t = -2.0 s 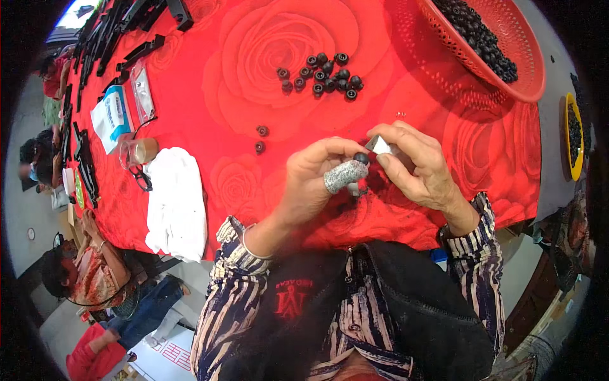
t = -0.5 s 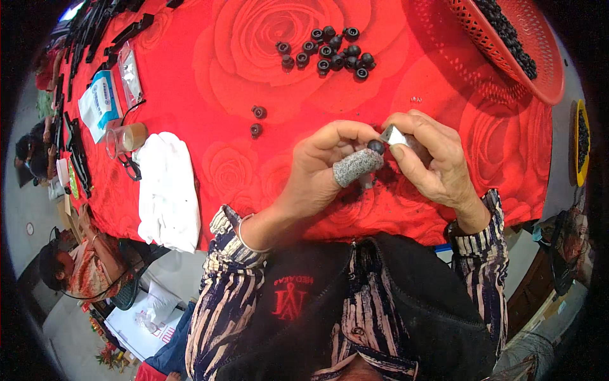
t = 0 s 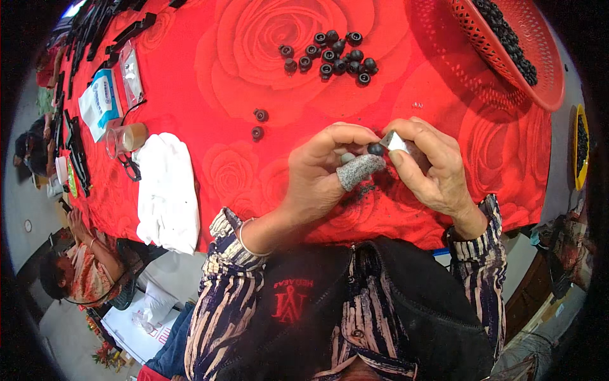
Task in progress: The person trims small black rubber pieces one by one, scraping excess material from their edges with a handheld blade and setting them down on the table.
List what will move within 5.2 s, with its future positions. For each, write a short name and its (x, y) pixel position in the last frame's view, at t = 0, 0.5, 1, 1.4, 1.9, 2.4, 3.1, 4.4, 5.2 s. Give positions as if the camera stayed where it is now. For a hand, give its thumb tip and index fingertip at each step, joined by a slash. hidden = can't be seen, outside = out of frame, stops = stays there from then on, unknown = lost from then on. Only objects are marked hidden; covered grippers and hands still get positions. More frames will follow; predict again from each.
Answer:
small metal trimming blade: (394, 142) (391, 145) (407, 158) (397, 169) (399, 169) (406, 160) (396, 148) (391, 150) (395, 143)
left hand: (372, 165)/(372, 138) (370, 156)/(369, 131) (364, 151)/(376, 139) (370, 154)/(383, 147) (374, 155)/(383, 148) (375, 162)/(383, 148) (376, 163)/(384, 150) (376, 165)/(377, 143) (374, 165)/(376, 139)
right hand: (396, 154)/(391, 135) (393, 157)/(388, 139) (396, 163)/(389, 131) (396, 167)/(384, 144) (397, 170)/(386, 144) (404, 173)/(395, 147) (400, 157)/(393, 136) (394, 161)/(389, 142) (394, 154)/(391, 132)

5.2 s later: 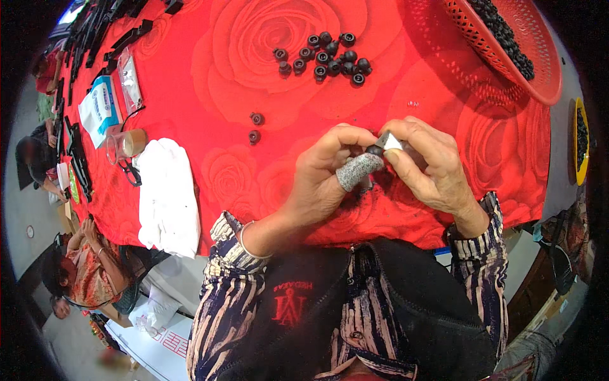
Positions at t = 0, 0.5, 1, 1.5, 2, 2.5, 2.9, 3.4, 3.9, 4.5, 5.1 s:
small metal trimming blade: (390, 142) (388, 145) (388, 145) (387, 147) (388, 150) (392, 171) (392, 165) (404, 120) (397, 117) (392, 151) (381, 169)
small round black rubber piece: (375, 150) (374, 152) (373, 150) (373, 150) (373, 150) hidden hidden hidden hidden (242, 103) (242, 103)
small round black rubber piece: (285, 69) (285, 69) (285, 69) (285, 69) (285, 69) (285, 69) (285, 69) (285, 69) (326, 100) (381, 151) hidden
right hand: (390, 154)/(386, 131) (391, 157)/(387, 135) (390, 156)/(387, 134) (388, 159)/(385, 137) (390, 161)/(384, 143) (389, 170)/(378, 141) (389, 166)/(380, 144) (396, 122)/(397, 103) (392, 121)/(393, 101) (378, 156)/(381, 137) (366, 177)/(352, 157)

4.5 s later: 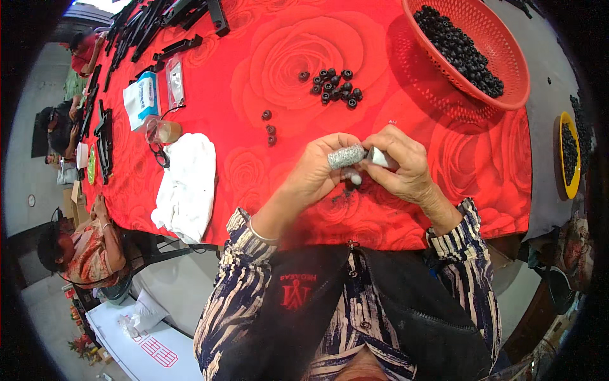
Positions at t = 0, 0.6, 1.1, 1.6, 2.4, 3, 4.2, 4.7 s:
small metal trimming blade: (377, 157) (366, 168) (323, 153) (358, 172) (378, 182) (376, 145) (370, 147) (369, 149)
left hand: (352, 145)/(358, 145) (342, 160)/(351, 160) (283, 132)/(304, 126) (331, 144)/(348, 145) (349, 156)/(361, 155) (352, 156)/(359, 149) stops
right hand: (366, 163)/(368, 145) (355, 175)/(344, 155) (316, 158)/(315, 138) (342, 164)/(339, 146) (358, 171)/(362, 151) (375, 156)/(370, 139) stops

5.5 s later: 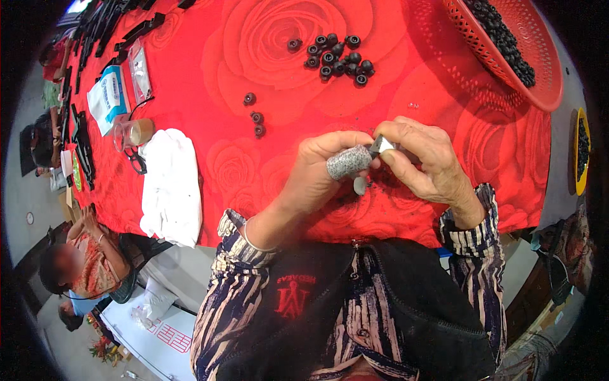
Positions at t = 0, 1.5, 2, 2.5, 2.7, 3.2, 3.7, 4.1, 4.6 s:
small metal trimming blade: (383, 145) (383, 167) (389, 164) (385, 141) (383, 144) (384, 144) (385, 146) (401, 159) (405, 160)
left hand: (360, 154)/(372, 143) (355, 151)/(369, 144) (345, 142)/(360, 137) (356, 154)/(366, 140) (358, 155)/(368, 143) (355, 154)/(368, 145) (360, 150)/(371, 143) (368, 154)/(381, 155) (383, 154)/(392, 162)
right hand: (389, 154)/(380, 134) (378, 168)/(375, 141) (377, 171)/(376, 145) (386, 153)/(381, 127) (385, 152)/(380, 130) (386, 152)/(379, 133) (384, 154)/(378, 137) (389, 167)/(379, 144) (389, 169)/(392, 152)

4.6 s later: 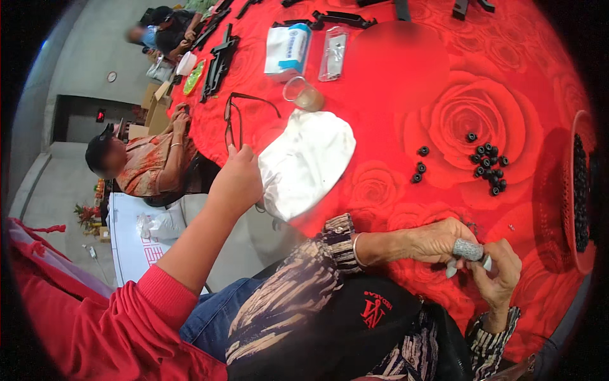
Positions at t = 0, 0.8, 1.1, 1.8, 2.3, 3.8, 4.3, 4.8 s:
small metal trimming blade: (486, 262) (483, 260) (478, 266) (484, 267) (489, 267) (486, 246) stops
left hand: (477, 250)/(476, 258) (470, 249)/(472, 257) (465, 255)/(468, 257) (474, 249)/(479, 253) (470, 254)/(477, 252) (467, 251)/(477, 239) stops
right hand: (473, 262)/(483, 251) (472, 258)/(483, 243) (466, 268)/(476, 250) (476, 263)/(485, 245) (477, 267)/(488, 248) (483, 254)/(487, 238) (482, 254)/(485, 239) unknown

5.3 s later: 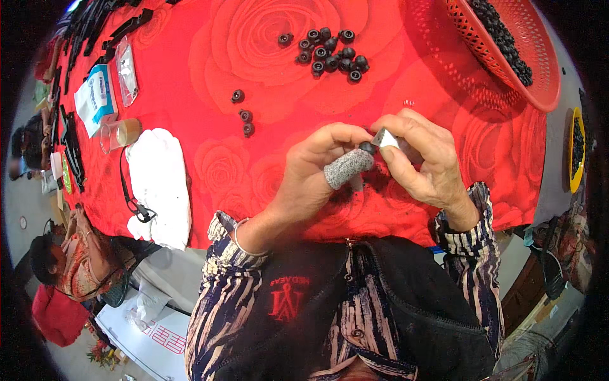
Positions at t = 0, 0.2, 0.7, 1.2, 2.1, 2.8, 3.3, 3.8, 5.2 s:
small metal trimming blade: (385, 138) (386, 163) (392, 165) (400, 162) (386, 142) (383, 140) (384, 143) (385, 168) (405, 148)
left hand: (361, 158)/(365, 136) (360, 154)/(366, 139) (361, 154)/(373, 146) (365, 155)/(374, 146) (363, 158)/(372, 143) (363, 156)/(371, 141) (362, 158)/(371, 146) (361, 157)/(374, 154) (354, 152)/(367, 145)
right hand: (388, 151)/(380, 128) (386, 163)/(375, 134) (387, 168)/(376, 142) (396, 171)/(384, 142) (390, 151)/(382, 128) (388, 148)/(380, 128) (387, 154)/(379, 134) (374, 170)/(374, 142) (396, 162)/(389, 136)

